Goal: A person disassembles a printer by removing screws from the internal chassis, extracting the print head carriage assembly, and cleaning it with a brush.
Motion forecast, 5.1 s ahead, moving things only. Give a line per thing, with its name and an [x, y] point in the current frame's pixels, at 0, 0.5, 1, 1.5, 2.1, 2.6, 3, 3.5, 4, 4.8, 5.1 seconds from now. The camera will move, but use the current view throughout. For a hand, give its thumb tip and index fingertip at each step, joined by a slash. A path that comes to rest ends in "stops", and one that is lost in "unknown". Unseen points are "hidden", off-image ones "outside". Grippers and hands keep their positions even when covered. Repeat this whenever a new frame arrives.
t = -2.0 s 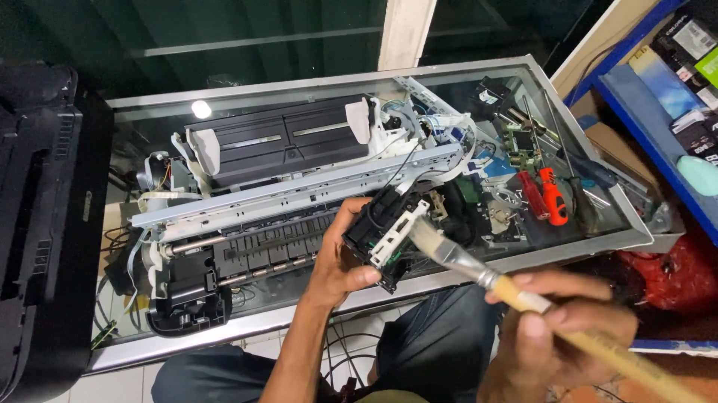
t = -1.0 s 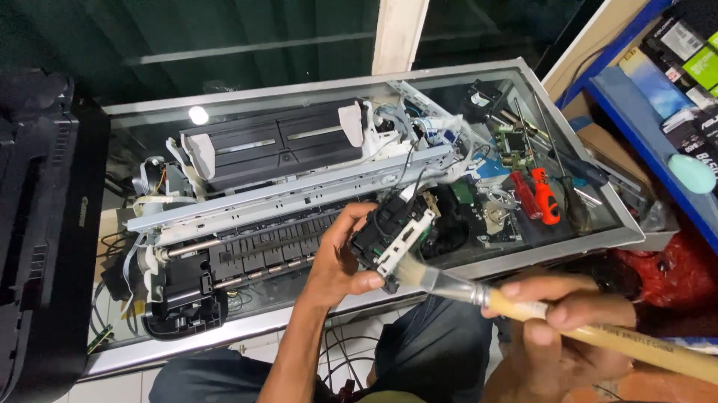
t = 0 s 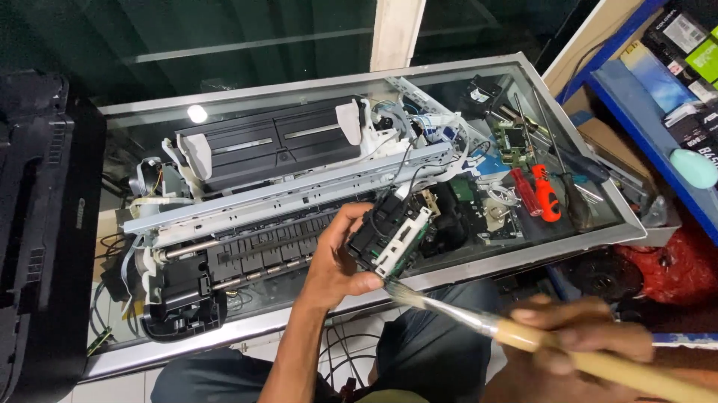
wooden-handled paintbrush: [544, 345] [547, 366] [610, 286] [618, 273] [555, 209] [524, 191] [514, 191] [507, 188] [558, 200] stops
black print head carriage assembly: [390, 235] [398, 241] [398, 256] [390, 253] [351, 237] [358, 261] [375, 271] [374, 265] [369, 249] [370, 216] [375, 209]
white flat ribbon cable: [453, 171] [453, 171] [459, 183] [470, 178] [458, 157] [449, 187] [455, 192] [457, 187] [444, 192] [454, 144] [463, 128]
left hand: [378, 279]/[383, 216] [386, 285]/[385, 217] [374, 293]/[386, 225] [355, 284]/[387, 231] [306, 248]/[332, 279] [332, 289]/[354, 231] [350, 310]/[378, 254] [348, 298]/[376, 246] [340, 270]/[366, 218] [333, 224]/[364, 209] [333, 220]/[362, 240]
right hand: [547, 328]/[569, 338] [569, 371]/[579, 361] [658, 304]/[661, 294] [590, 252]/[609, 247] [542, 163]/[555, 141] [512, 169]/[501, 152] [509, 166]/[494, 152] [514, 169]/[494, 145] [419, 193]/[402, 165] [424, 151]/[424, 117] [453, 101]/[449, 106]

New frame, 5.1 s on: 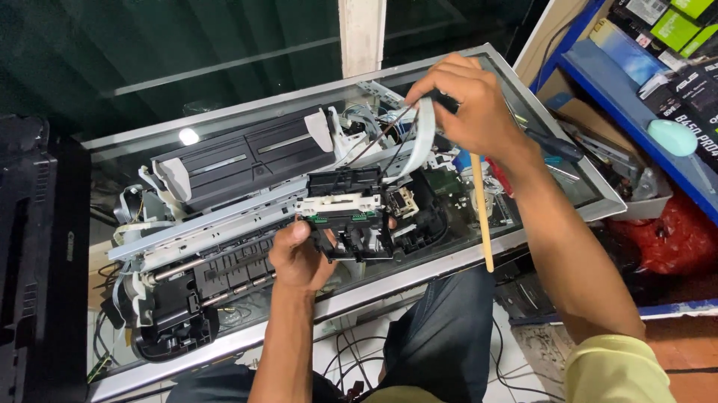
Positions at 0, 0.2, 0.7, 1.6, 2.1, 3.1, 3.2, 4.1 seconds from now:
black print head carriage assembly: [347, 214] [349, 215] [345, 215] [345, 229] [359, 237] [369, 253] [366, 252] [341, 277]
white flat ribbon cable: [425, 125] [441, 106] [419, 130] [424, 148] [433, 145] [476, 113] [476, 113] [424, 179]
left hand: [307, 228]/[337, 245] [313, 230]/[335, 241] [300, 226]/[332, 243] [309, 242]/[332, 214] [319, 245]/[338, 220] [342, 261]/[359, 226] [337, 260]/[356, 227] [305, 275]/[320, 249]
right hand: [413, 100]/[409, 106] [426, 68]/[423, 69] [425, 117]/[422, 103] [411, 116]/[407, 111] [413, 115]/[411, 113] [458, 64]/[470, 70] [475, 62]/[470, 71] [433, 154]/[422, 147]

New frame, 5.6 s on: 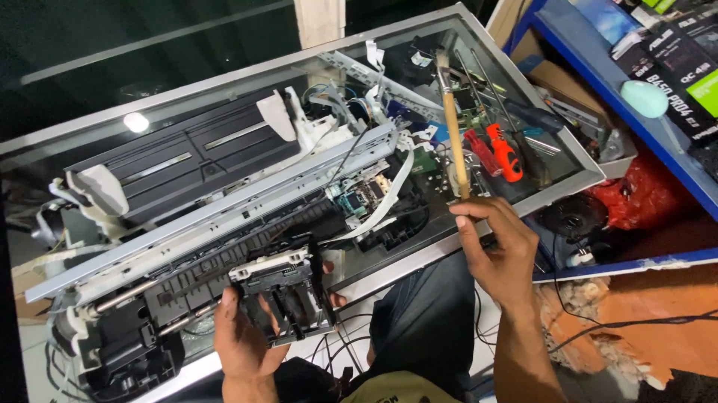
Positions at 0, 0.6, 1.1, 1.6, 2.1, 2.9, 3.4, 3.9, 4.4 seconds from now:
black print head carriage assembly: [283, 291] [309, 298] [308, 297] [308, 298] [317, 299] [319, 300] [309, 294] [302, 294] [299, 288]
white flat ribbon cable: [399, 179] [399, 179] [399, 179] [399, 179] [375, 247] [430, 153] [427, 132] [415, 109] [413, 103]
left hand: [231, 294]/[271, 310] [268, 303]/[299, 283] [264, 302]/[278, 306] [264, 305]/[276, 308] [274, 301]/[297, 277] [277, 304]/[303, 280] [265, 297]/[281, 300] [253, 297]/[276, 318] [251, 286]/[286, 287]
right hand: [460, 216]/[453, 209] [363, 283]/[353, 237] [359, 243]/[350, 233] [376, 247]/[366, 241] [378, 196]/[323, 185] [421, 95]/[419, 96] [382, 103]/[397, 86] [378, 65]/[385, 83] [364, 77]/[402, 57]

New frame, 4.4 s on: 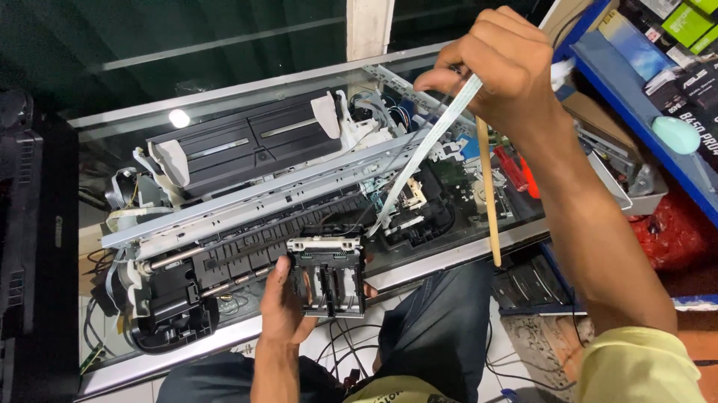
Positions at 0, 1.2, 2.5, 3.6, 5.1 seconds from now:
black print head carriage assembly: [328, 271] [329, 268] [474, 105] [456, 119] [455, 121]
white flat ribbon cable: [460, 103] [452, 183] [495, 228] [480, 236] [493, 230]
perforated grey metal rail: [283, 205] [283, 205] [283, 205] [283, 205] [286, 191]
left hand: [287, 262]/[315, 270] [313, 259]/[321, 237] [349, 200]/[356, 187] [263, 208]/[267, 205] [260, 208]/[262, 210]
right hand: [414, 82]/[448, 68] [450, 210]/[410, 117] [460, 144]/[505, 82] [440, 179]/[484, 93] [359, 173]/[370, 183]

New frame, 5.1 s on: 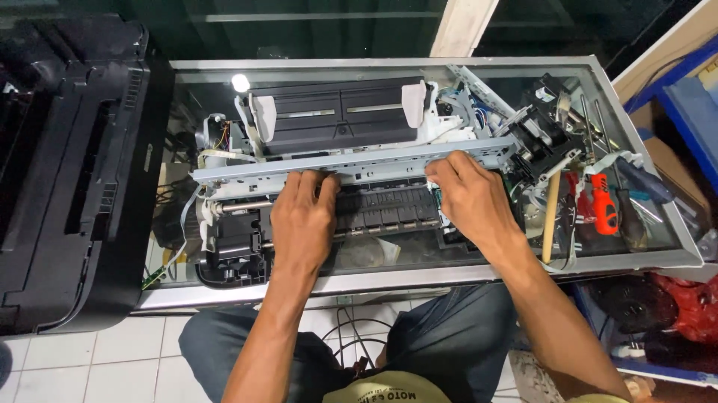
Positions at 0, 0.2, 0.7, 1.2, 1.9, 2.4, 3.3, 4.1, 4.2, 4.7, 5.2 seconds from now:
black print head carriage assembly: [541, 140] [541, 140] [541, 140] [541, 140] [541, 140] [536, 141] [546, 170] [458, 228] [452, 231] [435, 227] [442, 233]
white flat ribbon cable: [567, 257] [567, 257] [567, 257] [567, 257] [567, 257] [567, 257] [550, 266] [591, 212] [590, 212] [583, 218] [580, 215]
perforated grey metal rail: [365, 174] [362, 175] [365, 187] [396, 215] [407, 240] [393, 238] [389, 244] [434, 193] [437, 193] [419, 190] [418, 210]
left hand: [329, 185]/[330, 187] [330, 185]/[328, 191] [320, 196]/[327, 201] [362, 224]/[363, 190] [369, 280]/[358, 252] [362, 286]/[343, 247] [369, 283]/[350, 258] [387, 253]/[384, 216] [394, 253]/[394, 215] [384, 250]/[378, 204] [379, 258]/[389, 227]
right hand: [429, 172]/[438, 184] [436, 172]/[438, 183] [431, 180]/[428, 182] [500, 219]/[467, 210] [572, 175]/[583, 177] [516, 181]/[561, 121] [525, 217]/[595, 139] [469, 262]/[492, 235] [463, 258]/[488, 238] [452, 234]/[465, 227] [453, 235]/[481, 232]

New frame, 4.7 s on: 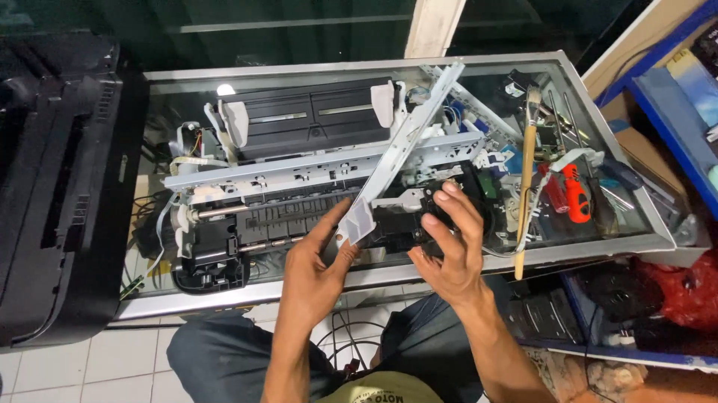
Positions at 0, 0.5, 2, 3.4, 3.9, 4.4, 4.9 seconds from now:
black print head carriage assembly: [402, 219] [411, 225] [409, 271] [487, 237] [648, 65] [664, 24] [489, 191]
white flat ribbon cable: [535, 201] [535, 199] [538, 196] [541, 185] [510, 66] [514, 61] [431, 140]
perforated grey metal rail: [379, 182] [381, 203] [424, 212] [436, 193] [410, 194] [411, 210] [410, 218]
left hand: [356, 245]/[348, 200] [351, 253]/[361, 223] [384, 267]/[353, 294] [431, 247]/[405, 264] [404, 239]/[382, 254] [387, 268]/[362, 277] [376, 265]/[381, 255]
right hand: [421, 226]/[428, 217] [423, 228]/[445, 221] [428, 283]/[462, 253] [497, 277]/[511, 198] outside/[702, 15] outside [553, 199]/[504, 179]

